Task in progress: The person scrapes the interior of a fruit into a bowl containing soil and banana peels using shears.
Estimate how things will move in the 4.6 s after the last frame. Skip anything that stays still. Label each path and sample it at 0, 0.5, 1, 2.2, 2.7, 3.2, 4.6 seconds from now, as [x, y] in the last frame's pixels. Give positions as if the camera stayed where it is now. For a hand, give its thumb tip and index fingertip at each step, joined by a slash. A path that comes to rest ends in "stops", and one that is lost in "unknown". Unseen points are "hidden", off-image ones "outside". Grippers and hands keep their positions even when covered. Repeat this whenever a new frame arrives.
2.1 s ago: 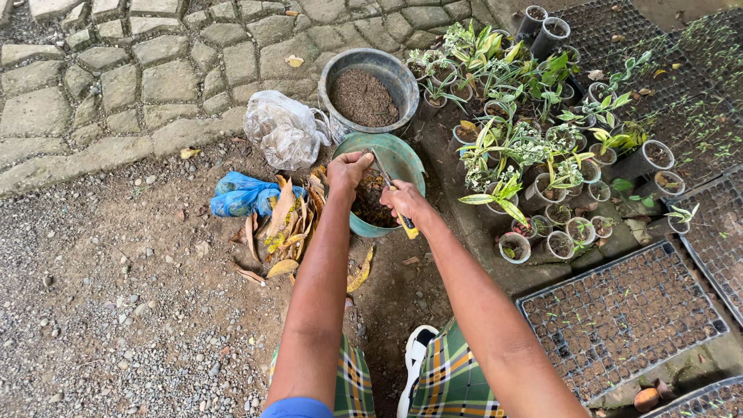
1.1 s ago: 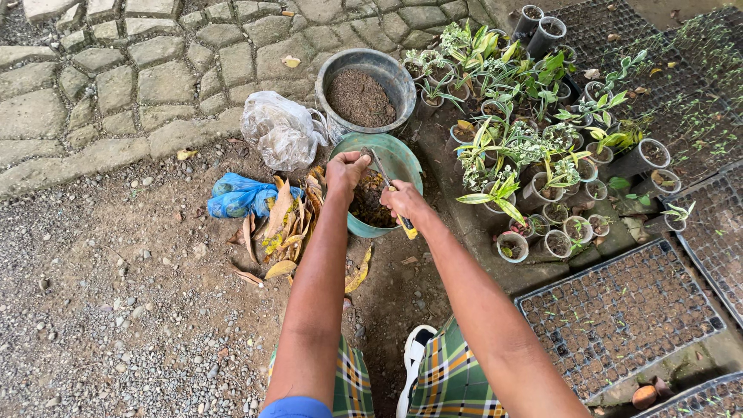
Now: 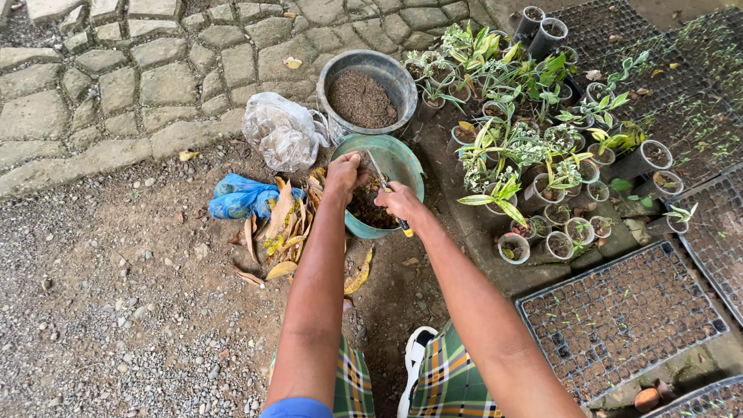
left hand: [357, 155]/[362, 155] [366, 153]/[367, 156] [374, 162]/[367, 160] [363, 160]/[361, 160] [368, 159]/[366, 159] [363, 164]/[360, 158] [367, 157]/[364, 151]

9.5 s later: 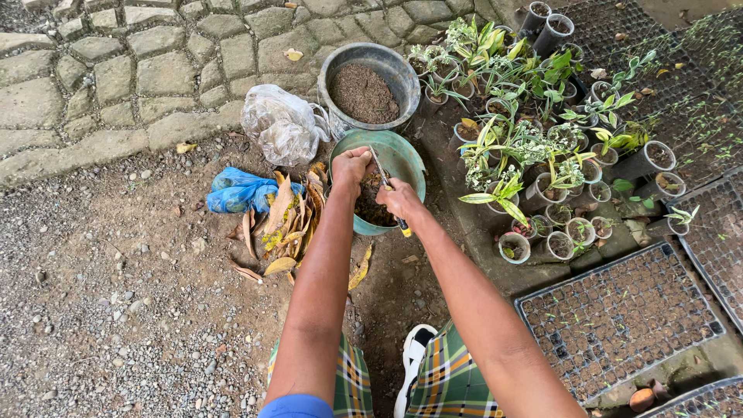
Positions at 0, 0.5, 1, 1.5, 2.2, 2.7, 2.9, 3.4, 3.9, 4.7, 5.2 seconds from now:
yellow-handled shears: [389, 188] [389, 190] [384, 190] [390, 189] [389, 190] [387, 202] [395, 204] [377, 198] [346, 207] [341, 194] [364, 181]
left hand: [370, 152]/[370, 152] [366, 152]/[365, 153] [368, 156]/[365, 152] [371, 161]/[357, 147] [370, 156]/[358, 145] [364, 161]/[354, 151] [361, 164]/[353, 155] [341, 171]/[338, 157] [296, 186]/[290, 178] [266, 219]/[259, 213] [284, 223]/[277, 219]
right hand: [377, 196]/[379, 192] [383, 200]/[383, 189] [376, 199]/[376, 196] [379, 198]/[382, 197] [378, 197]/[379, 195] [379, 204]/[378, 207] [385, 207]/[389, 212] [363, 201]/[368, 205] [333, 207]/[340, 211] [332, 196]/[333, 198] [351, 177]/[350, 177]

